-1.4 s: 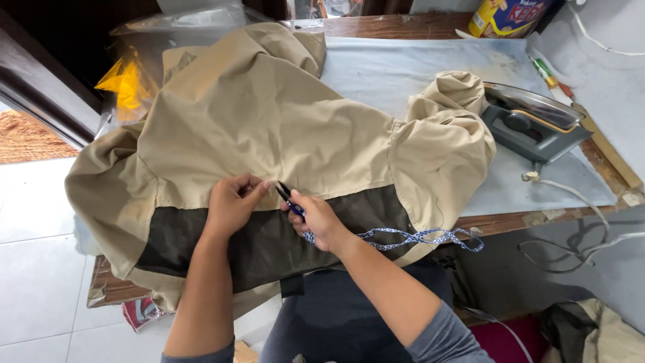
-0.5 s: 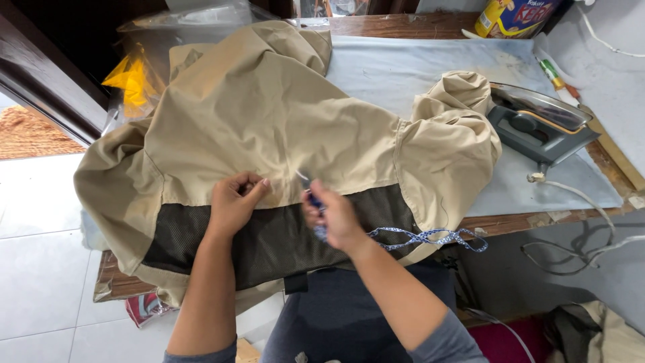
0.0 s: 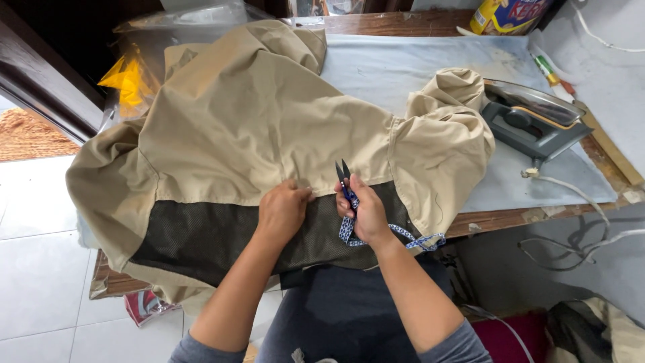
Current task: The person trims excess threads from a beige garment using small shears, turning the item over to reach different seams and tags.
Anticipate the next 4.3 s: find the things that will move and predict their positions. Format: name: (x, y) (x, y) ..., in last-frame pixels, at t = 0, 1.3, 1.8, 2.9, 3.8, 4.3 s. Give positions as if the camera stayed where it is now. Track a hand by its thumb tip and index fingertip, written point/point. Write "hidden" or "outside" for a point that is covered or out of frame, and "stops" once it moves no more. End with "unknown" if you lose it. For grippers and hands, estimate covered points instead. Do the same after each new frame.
beige shirt with dark mesh panel: (279, 159) (287, 155) (285, 150) (278, 157) (264, 155) (263, 159)
small blue thread shears with patterned lanyard: (348, 186) (346, 196) (361, 187) (384, 203) (409, 142) (401, 160)
left hand: (308, 198)/(310, 196) (302, 178)/(302, 182) (239, 158)/(248, 164) (204, 188)/(176, 169) (376, 136)/(376, 136) (377, 133)/(379, 135)
right hand: (354, 174)/(336, 187) (335, 195)/(338, 189) (353, 186)/(351, 180) (393, 185)/(381, 179) (411, 131)/(402, 133) (392, 162)/(405, 148)

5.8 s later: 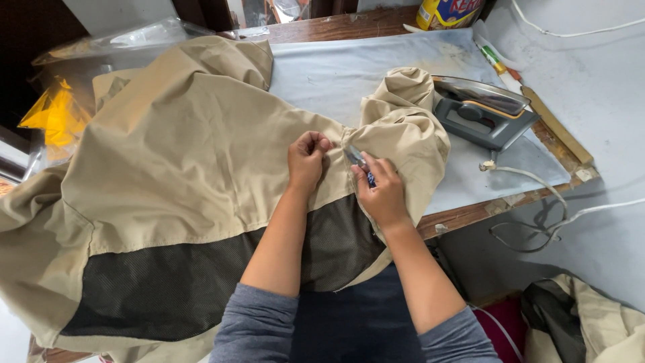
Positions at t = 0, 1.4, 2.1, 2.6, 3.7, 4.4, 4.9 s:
beige shirt with dark mesh panel: (219, 184) (215, 179) (214, 181) (216, 181) (215, 181) (215, 181) (237, 172)
small blue thread shears with patterned lanyard: (363, 167) (382, 166) (362, 174) (359, 171) (381, 156) (354, 156) (339, 158)
left hand: (329, 141)/(330, 143) (341, 148)/(337, 149) (340, 148)/(336, 147) (340, 148)/(334, 146) (229, 156)/(219, 154) unknown
right hand: (353, 167)/(363, 153) (371, 162)/(378, 154) (353, 173)/(357, 163) (350, 171)/(355, 159) (372, 154)/(379, 147) (359, 152)/(348, 156) (342, 154)/(333, 160)

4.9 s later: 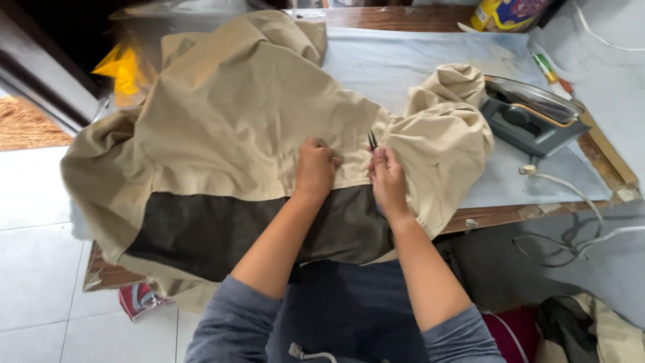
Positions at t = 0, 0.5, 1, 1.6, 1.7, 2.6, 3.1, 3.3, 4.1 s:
beige shirt with dark mesh panel: (275, 153) (275, 152) (275, 152) (274, 150) (278, 152) (310, 134) (313, 141) stops
small blue thread shears with patterned lanyard: (375, 153) (397, 153) (391, 154) (359, 164) (353, 171) (466, 123) (324, 236) (316, 216) (291, 260)
left hand: (336, 161)/(332, 159) (346, 167)/(348, 160) (327, 238)/(318, 244) (83, 253)/(84, 243) (107, 216)/(115, 215) (172, 93)/(186, 101) (198, 114)/(191, 117) (215, 206)/(175, 175) (215, 222)/(217, 229)
right hand: (379, 150)/(368, 154) (408, 148)/(390, 145) (402, 149)/(386, 146) (339, 175)/(353, 163) (337, 182)/(347, 164) (461, 127)/(464, 125) (297, 251)/(298, 225) (288, 221)/(290, 213) (294, 241)/(282, 271)

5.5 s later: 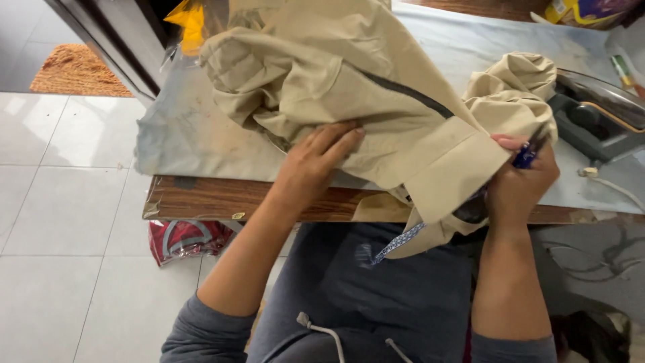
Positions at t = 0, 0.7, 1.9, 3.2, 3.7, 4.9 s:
small blue thread shears with patterned lanyard: (528, 151) (489, 175) (430, 210) (458, 145) (456, 143) (443, 148)
left hand: (334, 152)/(360, 136) (377, 183)/(377, 175) (403, 167)/(401, 170) (392, 139)/(389, 145) (392, 142)/(393, 141) (402, 153)/(389, 145)
right hand: (497, 137)/(498, 146) (472, 160)/(473, 161) (444, 208)/(419, 219) (426, 139)/(421, 142) (428, 140)/(423, 145) (425, 144)/(421, 149)

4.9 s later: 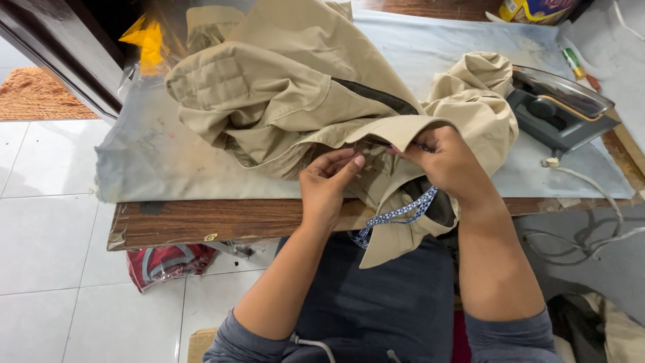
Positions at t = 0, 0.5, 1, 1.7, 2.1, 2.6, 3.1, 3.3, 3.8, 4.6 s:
beige shirt with dark mesh panel: (338, 111) (337, 112) (338, 111) (337, 113) (339, 117) (346, 128) (346, 131) (346, 131) stops
small blue thread shears with patterned lanyard: (403, 149) (401, 151) (403, 150) (442, 113) (394, 202) (381, 241) (380, 251) (380, 257) (369, 243) (334, 232)
left hand: (367, 156)/(356, 149) (360, 145)/(354, 142) (359, 149)/(355, 146) (321, 207)/(321, 209) (350, 176)/(346, 180) (338, 234)/(329, 233) (328, 204)/(327, 207) (327, 212)/(331, 213) (309, 207)/(305, 210) (310, 211)/(305, 216)
right hand: (386, 147)/(384, 151) (391, 148)/(390, 158) (372, 146)/(381, 149) (413, 158)/(422, 121) (390, 205)/(395, 199) (387, 240)/(388, 243) (385, 252)/(387, 250) (385, 257)/(384, 256) (358, 263)/(358, 244) (333, 243)/(347, 236)

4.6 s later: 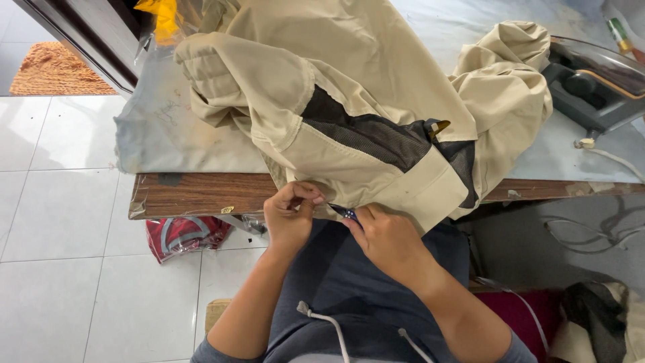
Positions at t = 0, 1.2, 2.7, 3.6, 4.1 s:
small blue thread shears with patterned lanyard: (347, 214) (353, 218) (337, 223) (335, 224) (344, 223)
left hand: (323, 192)/(318, 196) (327, 217)/(321, 214) (320, 213)/(314, 214) (322, 215)/(315, 216) (294, 208)/(286, 209)
right hand: (346, 225)/(360, 219) (364, 216)/(350, 235) (346, 219)/(345, 245) (345, 219)/(345, 243) (349, 227)/(343, 241)

